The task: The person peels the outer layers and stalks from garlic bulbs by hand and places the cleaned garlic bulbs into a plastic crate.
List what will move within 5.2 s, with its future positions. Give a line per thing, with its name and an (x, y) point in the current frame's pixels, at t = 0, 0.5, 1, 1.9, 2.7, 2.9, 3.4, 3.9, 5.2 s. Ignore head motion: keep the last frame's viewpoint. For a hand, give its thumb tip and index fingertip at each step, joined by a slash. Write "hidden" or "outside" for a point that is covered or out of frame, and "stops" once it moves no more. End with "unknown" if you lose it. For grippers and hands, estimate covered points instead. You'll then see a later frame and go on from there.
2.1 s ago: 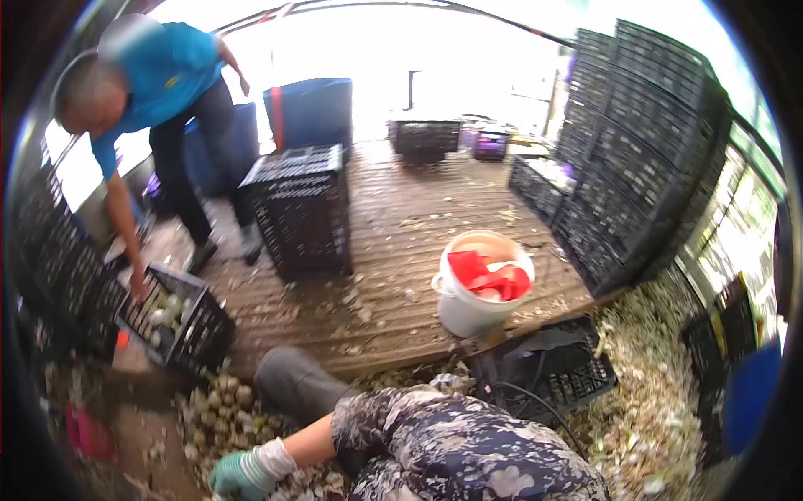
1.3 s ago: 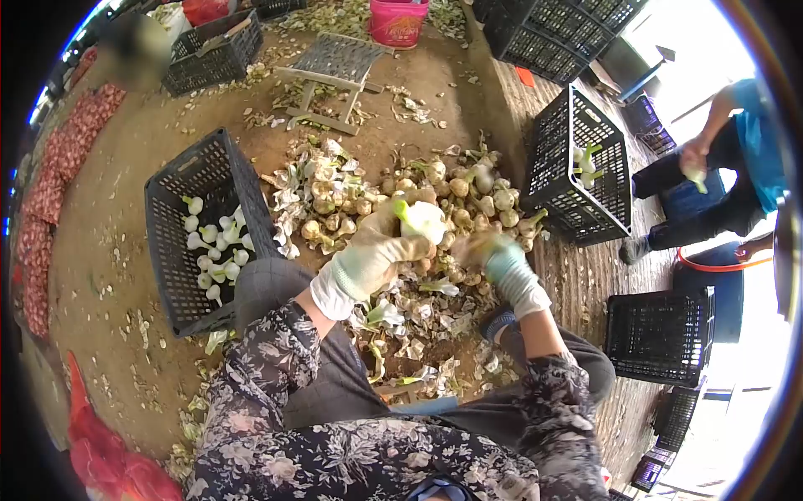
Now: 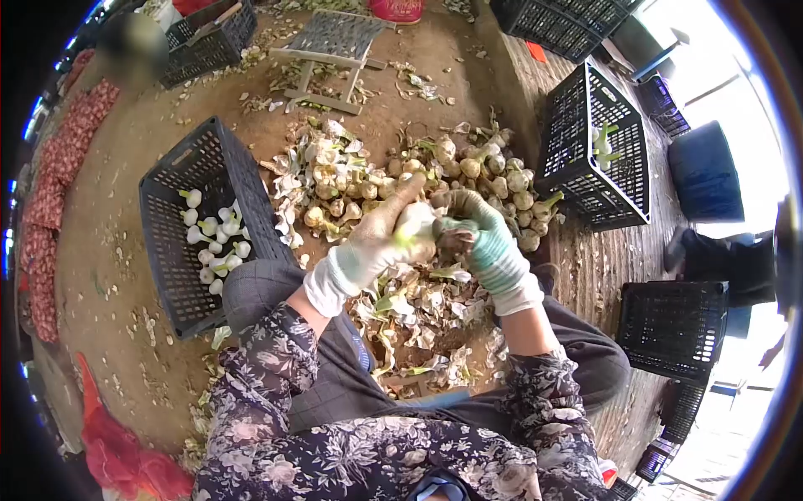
garlic bulb with green stalk: (417, 225) (395, 222) (400, 220) (186, 203) hidden hidden hidden hidden hidden
large garlic bulb with thick stalk: (443, 150) (443, 150) (443, 150) (443, 150) (449, 168) (452, 221) (466, 231) (438, 220) (438, 217)
small knife with brown handle: (454, 240) (421, 239) (435, 257) (388, 149) (471, 178) (477, 227) (504, 240) (471, 233) (473, 240)
left hand: (423, 236)/(424, 183) (392, 193)/(408, 185) (385, 189)/(406, 177) (437, 245)/(436, 238) (428, 214)/(432, 214) (434, 193)/(455, 218) (473, 246)/(460, 200) (456, 263)/(428, 176) (420, 209)/(430, 189)
right hand: (439, 220)/(438, 207) (413, 221)/(421, 208) (415, 238)/(439, 186) (391, 144)/(395, 123) (468, 171)/(463, 169) (471, 226)/(458, 205) (503, 230)/(496, 208) (470, 209)/(463, 203) (469, 221)/(470, 202)

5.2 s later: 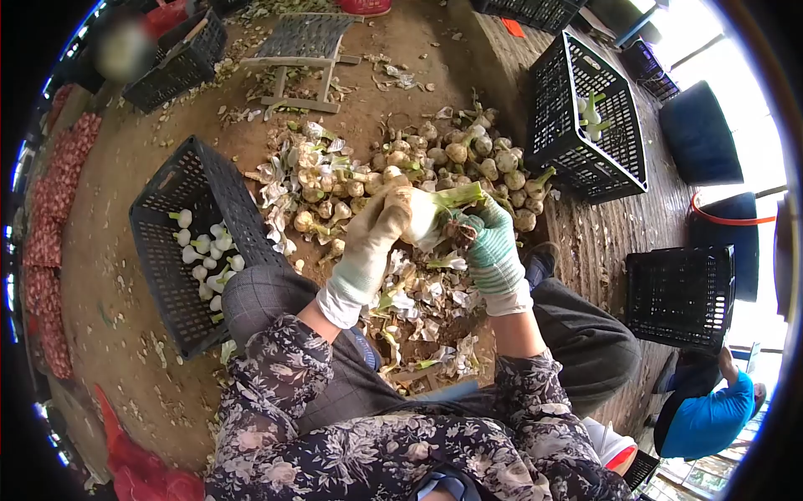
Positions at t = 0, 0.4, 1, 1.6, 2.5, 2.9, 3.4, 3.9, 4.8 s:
large garlic bulb with thick stalk: (415, 213) (412, 217) (413, 222) (431, 261) (429, 262) (423, 277) (428, 254) (426, 239) (399, 243)
small knife with brown handle: (457, 232) (455, 236) (467, 249) (518, 264) (518, 278) (565, 216) (473, 228) (501, 220) (454, 234)
left hand: (395, 208)/(407, 184) (389, 202)/(412, 191) (384, 189)/(415, 195) (415, 259)/(449, 231) (425, 246)/(446, 216) (415, 304)/(450, 249) (435, 290)/(438, 203) (436, 275)/(434, 193) (385, 198)/(398, 195)
right hand: (451, 213)/(450, 192) (444, 219)/(445, 197) (451, 230)/(444, 209) (499, 236)/(480, 226) (503, 251)/(492, 229) (502, 221)/(504, 214) (466, 215)/(460, 205) (490, 211)/(484, 199) (454, 215)/(448, 210)

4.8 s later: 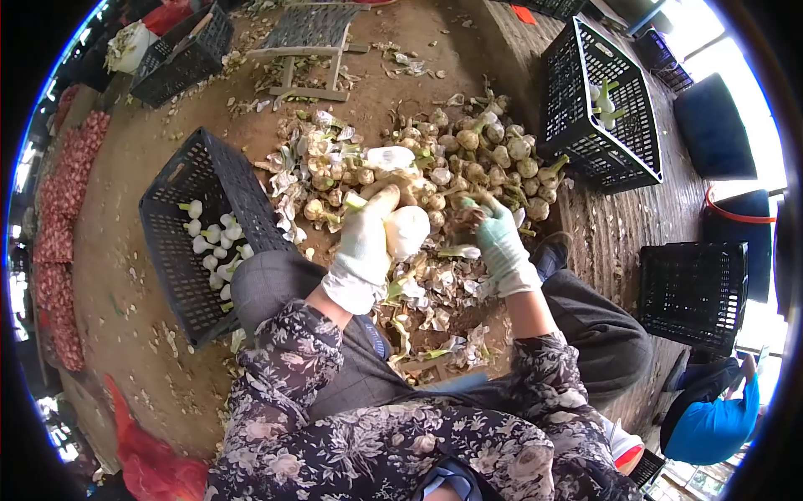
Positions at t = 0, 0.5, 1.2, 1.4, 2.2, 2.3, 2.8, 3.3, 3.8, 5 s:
large garlic bulb with thick stalk: (405, 230) (405, 221) (396, 223) (400, 225) (401, 228) (399, 227) (407, 234) (402, 218) (424, 209) (624, 84)
small knife with brown handle: (463, 222) (434, 253) (423, 247) (437, 246) (435, 245) (439, 238) (457, 234) (441, 241) (462, 232) hidden
left hand: (390, 184)/(404, 182) (402, 188)/(409, 171) (399, 187)/(401, 170) (398, 182)/(401, 168) (405, 191)/(404, 179) (397, 186)/(397, 178) (383, 177)/(408, 178) (392, 188)/(405, 176) (403, 187)/(420, 173) (424, 191)/(416, 186)
right hand: (462, 202)/(457, 196) (436, 227)/(437, 224) (425, 223)/(428, 218) (437, 216)/(431, 219) (429, 217)/(427, 225) (429, 220)/(426, 224) (460, 204)/(448, 214) (454, 220)/(453, 203) (456, 219)/(451, 189) (522, 132)/(516, 116)

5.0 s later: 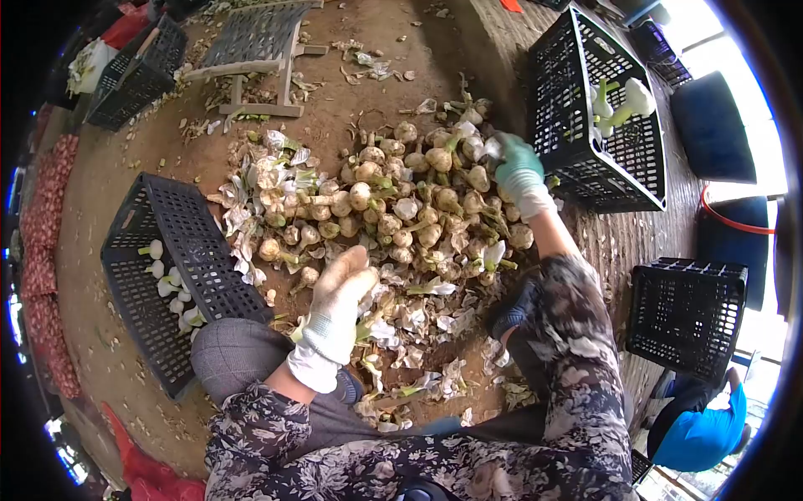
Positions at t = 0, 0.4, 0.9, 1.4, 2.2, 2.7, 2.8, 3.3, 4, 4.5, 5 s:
large garlic bulb with thick stalk: (637, 100) (604, 117) (604, 117) (604, 117) (604, 117) hidden hidden hidden hidden hidden hidden
garlic bulb with pale green stalk: hidden (485, 186) (410, 230) (371, 290) (382, 301) (387, 285) (375, 295) (384, 312) (399, 316) (393, 282) (339, 334)
small knife with brown handle: hidden hidden (426, 298) (431, 282) (434, 322) (439, 304) (424, 322) (443, 329) (464, 286) (493, 315) (464, 284)
left hand: (368, 270)/(364, 252) (376, 274)/(377, 255) (371, 283)/(377, 255) (375, 327)/(353, 256) (395, 343)/(367, 265) (390, 311)/(373, 249) (387, 313)/(355, 248) (349, 290)/(392, 280) (397, 356)/(407, 299) (374, 344)/(384, 273) (309, 291)/(351, 307)
right hand: (504, 155)/(496, 134) (472, 178)/(473, 176) (394, 275)/(398, 235) (414, 266)/(404, 244) (420, 299)/(417, 284) (416, 290)/(417, 279) (409, 301)/(408, 289) (427, 313)/(419, 299) (457, 273)/(454, 272) (485, 288)/(474, 272) (467, 277)/(459, 270)

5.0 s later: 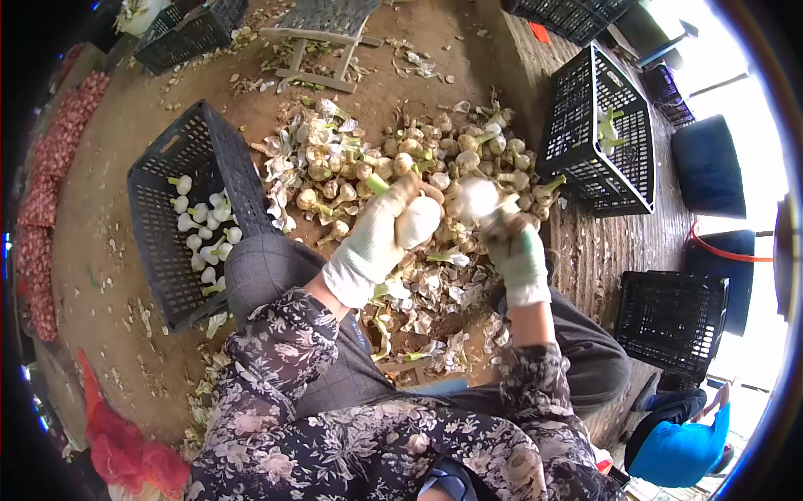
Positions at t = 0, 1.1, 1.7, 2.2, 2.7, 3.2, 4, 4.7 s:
garlic bulb with pale green stalk: (419, 219) (428, 234) (427, 240) (426, 226) (406, 225) (417, 212) (608, 133) (608, 133)
small knife with brown handle: (497, 227) (488, 241) (468, 259) (486, 242) (468, 245) (443, 255) (449, 212) hidden
left hand: (405, 178)/(434, 197) (440, 193)/(454, 189) (456, 213)/(457, 199) (436, 193)/(450, 182) (406, 177)/(442, 178) (411, 166)/(434, 179) (473, 216)/(475, 207) (459, 224)/(460, 220)
right hand: (500, 220)/(494, 215) (478, 211)/(465, 210) (460, 237)/(457, 233) (479, 220)/(474, 215) (466, 225)/(463, 209) (437, 236)/(458, 181) (453, 199)/(477, 166) (546, 184)/(552, 187)

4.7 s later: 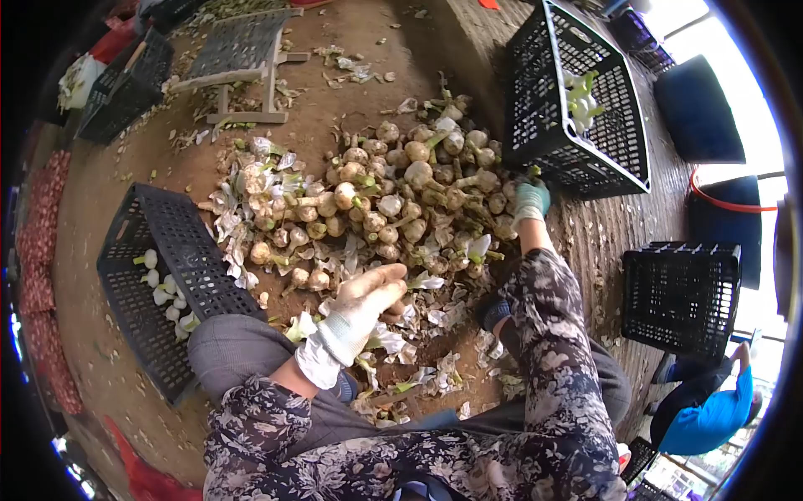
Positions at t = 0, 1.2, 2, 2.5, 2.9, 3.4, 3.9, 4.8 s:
garlic bulb with long green stalk: (516, 189) (358, 287) (373, 300) (376, 293) (360, 303) (374, 297) (377, 283) (344, 251)
small knife with brown handle: hidden (413, 306) (409, 330) (440, 307) (423, 295) (416, 320) (405, 328) (367, 314)
left hand: (394, 286)/(401, 273) (350, 312)/(335, 262) (331, 302)/(362, 276) (348, 361)/(365, 291) (369, 356)/(365, 293) (376, 358)/(376, 291) (372, 341)/(370, 279) (290, 247)/(337, 248)
right hand: (518, 177)/(527, 177) (391, 278)/(388, 266) (396, 303)/(390, 287) (416, 287)/(411, 280) (424, 289)/(424, 267) (384, 310)/(386, 292) (405, 315)/(397, 308) (350, 308)/(359, 249)

